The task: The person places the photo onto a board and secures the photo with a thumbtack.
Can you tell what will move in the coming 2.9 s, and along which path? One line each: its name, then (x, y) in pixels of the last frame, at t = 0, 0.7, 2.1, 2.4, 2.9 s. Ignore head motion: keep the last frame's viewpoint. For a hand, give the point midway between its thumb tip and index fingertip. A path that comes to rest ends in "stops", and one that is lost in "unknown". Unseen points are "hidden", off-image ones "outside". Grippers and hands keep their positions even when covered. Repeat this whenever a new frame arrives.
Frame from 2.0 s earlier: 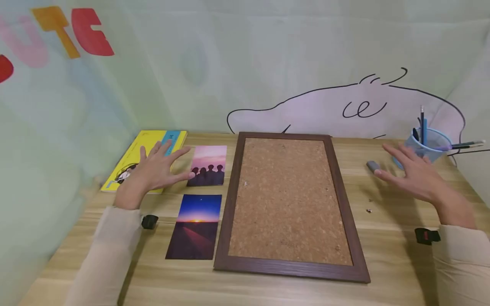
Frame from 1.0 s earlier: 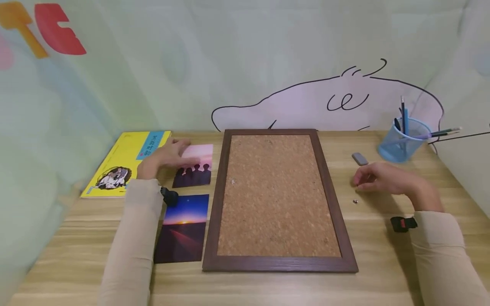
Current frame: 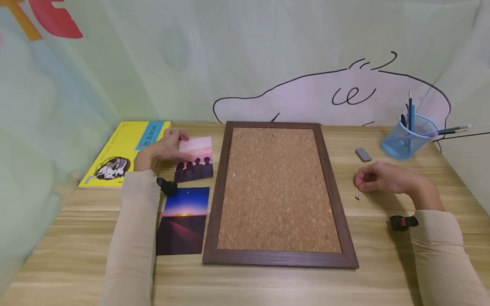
pink photo with silhouettes of people: (194, 159) (197, 160) (190, 141) (202, 142) (227, 146)
small metal thumbtack: (358, 186) (358, 185) (336, 140) (324, 136) (309, 131)
left hand: (185, 148) (183, 148) (173, 114) (187, 116) (213, 120)
right hand: (347, 187) (346, 186) (327, 141) (314, 135) (299, 131)

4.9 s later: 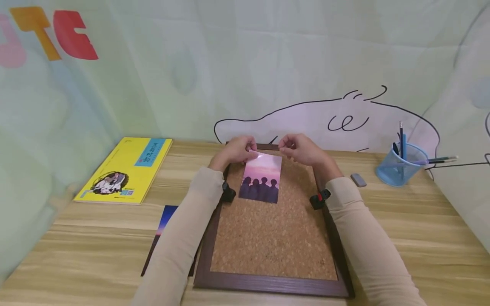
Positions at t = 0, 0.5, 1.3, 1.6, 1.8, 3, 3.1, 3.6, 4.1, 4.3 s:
small metal thumbtack: (279, 150) (279, 152) (269, 155) stops
right hand: (271, 149) (270, 152) (260, 156) stops

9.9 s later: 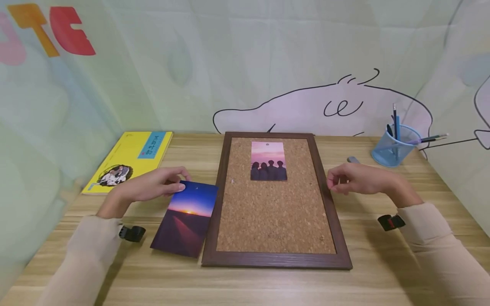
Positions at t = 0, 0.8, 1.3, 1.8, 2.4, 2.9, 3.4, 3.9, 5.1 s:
dark blue sunset photo: (185, 218) (222, 212) (244, 211) (261, 212) (271, 214) stops
small metal thumbtack: (331, 188) (315, 186) (308, 183) (298, 182) (283, 184) (271, 187) (268, 188) stops
left hand: (181, 186) (210, 180) (228, 179) (241, 181) (247, 184) (245, 186) stops
right hand: (321, 189) (307, 187) (299, 184) (289, 182) (274, 184) (263, 186) (259, 188) stops

